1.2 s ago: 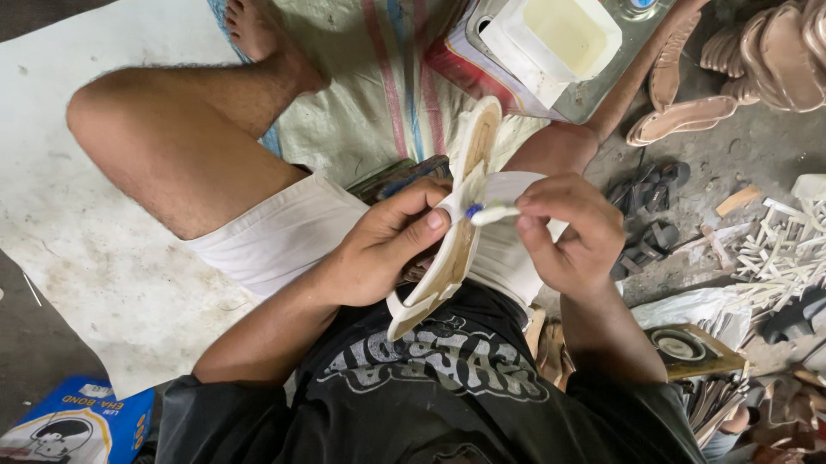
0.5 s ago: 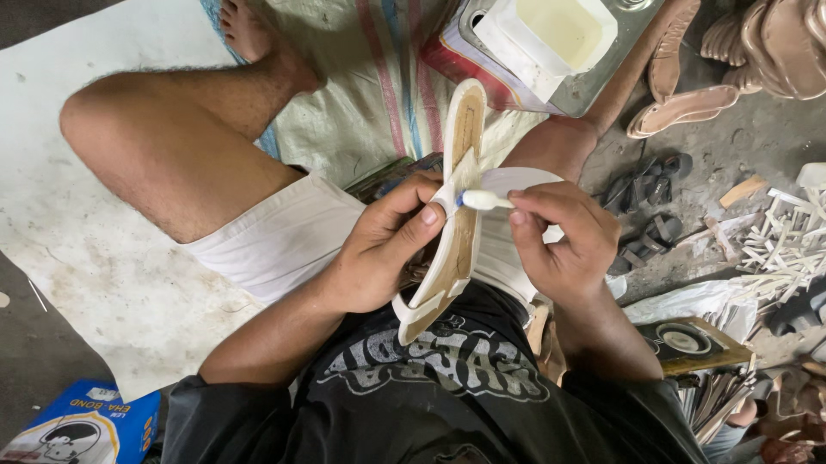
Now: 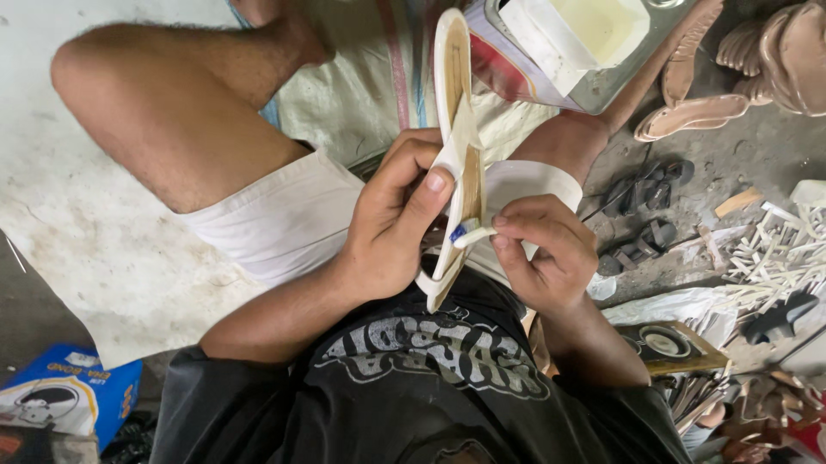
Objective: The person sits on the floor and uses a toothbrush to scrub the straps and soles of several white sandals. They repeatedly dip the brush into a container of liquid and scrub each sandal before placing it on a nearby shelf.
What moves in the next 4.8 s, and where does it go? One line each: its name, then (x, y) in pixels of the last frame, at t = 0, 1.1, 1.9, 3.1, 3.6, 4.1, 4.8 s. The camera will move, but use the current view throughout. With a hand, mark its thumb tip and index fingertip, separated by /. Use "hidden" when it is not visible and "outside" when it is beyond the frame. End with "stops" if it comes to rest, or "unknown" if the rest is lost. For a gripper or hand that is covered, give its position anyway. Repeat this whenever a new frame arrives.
white and blue toothbrush: (493, 231) (487, 259) (555, 247) hidden hidden hidden (564, 149)
white strappy sandal with tan insole: (461, 165) (454, 152) (426, 234) hidden hidden hidden hidden
left hand: (443, 176)/(458, 184) (434, 151)/(454, 154) (420, 139)/(470, 173) outside outside outside (448, 174)/(446, 33)
right hand: (496, 228)/(504, 221) (492, 252)/(497, 246) (505, 248)/(543, 225) unknown

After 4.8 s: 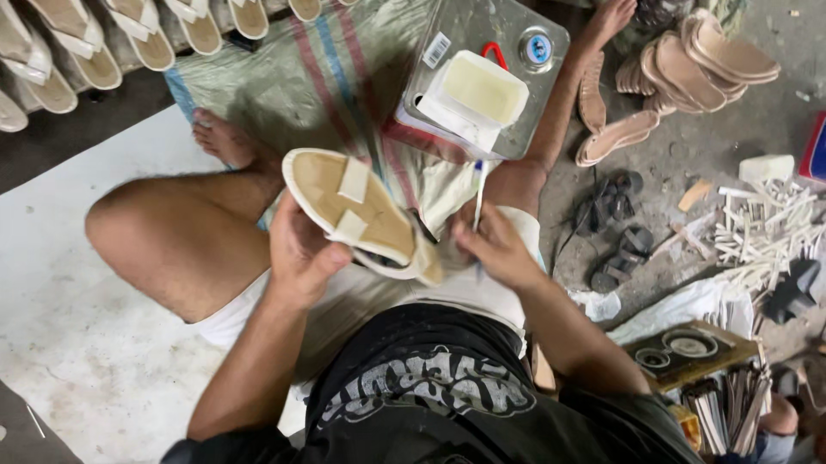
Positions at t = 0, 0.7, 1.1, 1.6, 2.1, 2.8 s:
white and blue toothbrush: (479, 213) (546, 123) (512, 164) (438, 232) (438, 249) (442, 236)
white strappy sandal with tan insole: (364, 217) (388, 230) (381, 221) (370, 207) (376, 209) (408, 250)
left hand: (352, 257)/(334, 163) (415, 266)/(369, 195) (402, 251)/(359, 216) (409, 248)/(392, 244) (409, 254)/(388, 242) (426, 300)/(392, 231)
right hand: (465, 226)/(473, 216) (517, 118)/(513, 109) (523, 176)/(517, 164) (443, 240)/(441, 226) (442, 253)/(442, 237) (449, 240)/(450, 228)

